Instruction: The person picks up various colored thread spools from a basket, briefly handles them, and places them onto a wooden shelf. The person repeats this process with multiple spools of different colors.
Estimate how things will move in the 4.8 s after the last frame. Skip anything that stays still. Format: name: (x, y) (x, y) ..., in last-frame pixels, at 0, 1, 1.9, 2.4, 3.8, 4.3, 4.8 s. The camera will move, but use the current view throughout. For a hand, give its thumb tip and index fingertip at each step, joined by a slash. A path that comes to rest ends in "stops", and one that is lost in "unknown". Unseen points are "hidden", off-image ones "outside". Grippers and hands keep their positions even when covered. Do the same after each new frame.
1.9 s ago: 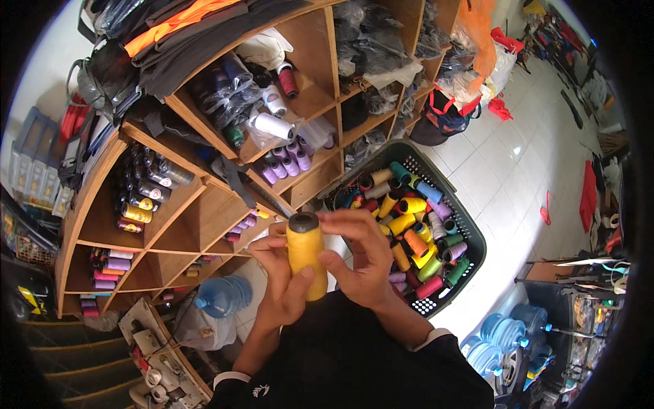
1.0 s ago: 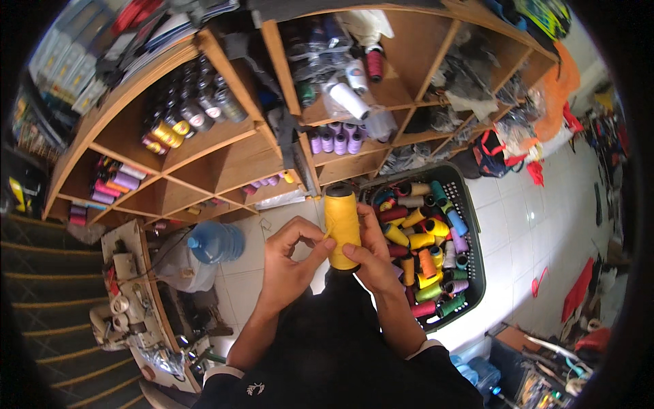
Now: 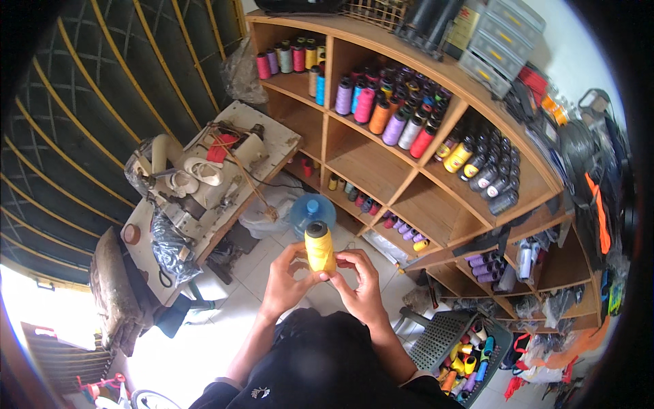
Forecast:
yellow thread spool: (320, 248) (271, 109) (315, 71) (315, 71) hidden hidden hidden
left hand: (328, 276)/(317, 246) (271, 122)/(266, 108) (310, 80)/(307, 71) (310, 84)/(308, 77) (272, 232)/(268, 229) (330, 269)/(328, 267) (351, 277)/(352, 278)
right hand: (333, 272)/(339, 257) (272, 126)/(281, 107) (288, 72)/(321, 73) (286, 71)/(317, 74) (320, 314)/(317, 318) (316, 356)/(313, 357) (397, 380)/(396, 378)

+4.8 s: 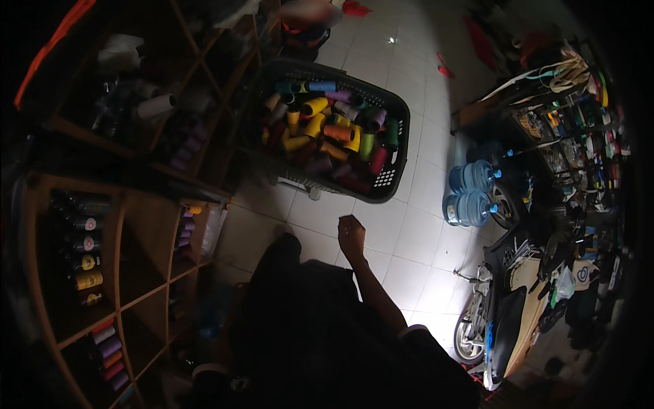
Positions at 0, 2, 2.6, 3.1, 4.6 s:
maroon thread spool: hidden (264, 137) (334, 109) (315, 104) (317, 108)
left hand: (247, 284)/(249, 280) (293, 322)/(297, 323) (276, 296)/(277, 298) (288, 308)/(290, 310) (279, 296)/(281, 298)
right hand: (339, 218)/(337, 218) (275, 136)/(281, 138) (340, 103)/(344, 105) (325, 111)/(332, 97) (303, 122)/(303, 130)

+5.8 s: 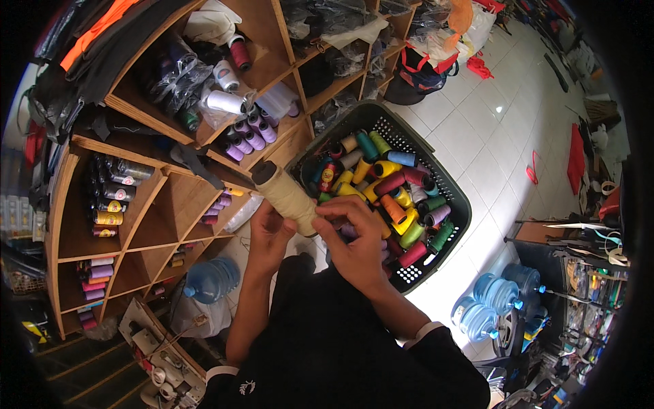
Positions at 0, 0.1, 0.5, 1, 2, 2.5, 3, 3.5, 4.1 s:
cream thread spool: (286, 197) (286, 198) (284, 197) (277, 202) (274, 205) (265, 207) (272, 213) (260, 212) (269, 204)
left hand: (294, 222)/(295, 192) (296, 228)/(293, 192) (304, 234)/(291, 199) (280, 227)/(278, 202) (253, 218)/(278, 203) (242, 217)/(280, 195) (247, 228)/(272, 200) (238, 225)/(273, 198) (260, 231)/(267, 195)
right hand: (318, 222)/(322, 212) (316, 223)/(320, 215) (319, 227)/(324, 221) (317, 229)/(318, 214) (303, 223)/(309, 210) (291, 249)/(288, 229) (291, 219)/(294, 202) (356, 171)/(356, 170) (304, 231)/(306, 214)

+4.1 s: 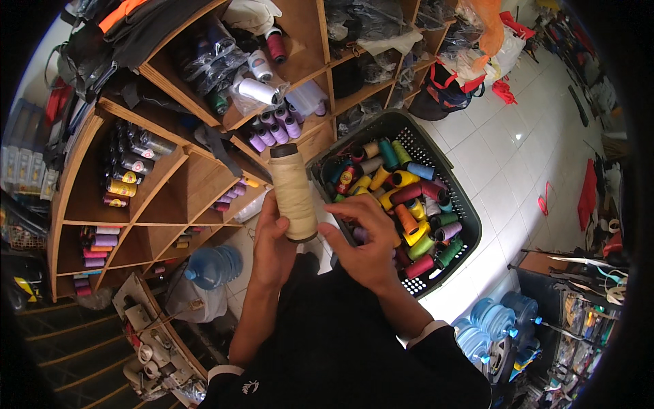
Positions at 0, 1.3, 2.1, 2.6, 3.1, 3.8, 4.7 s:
cream thread spool: (293, 193) (292, 187) (310, 177) (302, 187) (291, 187) (204, 236) (131, 345)
left hand: (282, 218)/(292, 185) (288, 219)/(279, 191) (291, 203)/(305, 189) (301, 219)/(293, 200) (294, 217)/(287, 185) (227, 254)/(209, 232) (145, 344)/(140, 345)
right hand: (325, 224)/(330, 208) (313, 222)/(320, 205) (315, 221)/(323, 175) (311, 233)/(318, 180) (310, 227)/(321, 192) (238, 246)/(230, 225) (143, 342)/(135, 336)

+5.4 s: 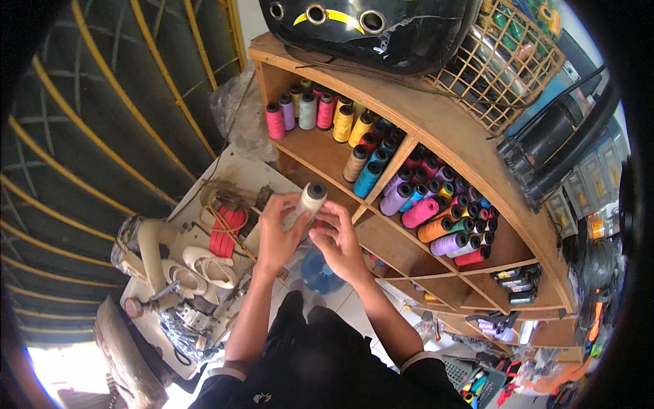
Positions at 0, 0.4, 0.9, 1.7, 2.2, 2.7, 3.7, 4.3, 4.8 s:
cream thread spool: (311, 202) (317, 133) (326, 121) (325, 122) (325, 122) (325, 122) hidden hidden hidden
left hand: (307, 214)/(300, 199) (315, 146)/(311, 135) (322, 135)/(320, 124) (316, 142)/(317, 136) (314, 139)/(316, 136) (343, 277)/(345, 280) (343, 313)/(346, 305) (393, 333)/(394, 327) (356, 352)/(355, 350)
right hand: (311, 234)/(323, 206) (309, 154)/(330, 141) (311, 135)/(337, 128) (311, 142)/(326, 141) (310, 141)/(322, 141) (332, 300)/(331, 302) outside outside outside

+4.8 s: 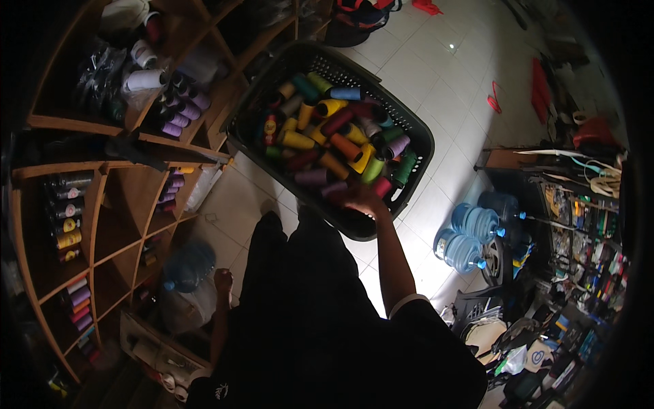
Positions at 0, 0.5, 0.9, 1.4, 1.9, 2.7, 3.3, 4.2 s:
mauve thread spool: (312, 177) (312, 177) (312, 177) (330, 150) (306, 118) stops
red thread spool with yellow label: (271, 128) (271, 128) (271, 128) (271, 128) (271, 128) (272, 133) (308, 154) (334, 145)
left hand: (229, 273)/(229, 271) (232, 273)/(234, 270) (239, 279)/(239, 275) (238, 272)/(239, 269) (244, 284)/(245, 284) (259, 310)/(261, 310) (233, 278)/(235, 280) (243, 285)/(245, 286)
right hand: (341, 203)/(339, 189) (342, 179)/(348, 164) (327, 182)/(332, 175) (348, 148)/(348, 150) (311, 138)/(316, 134) (272, 130)/(278, 110) (314, 153)/(327, 149) (271, 160)/(270, 153)

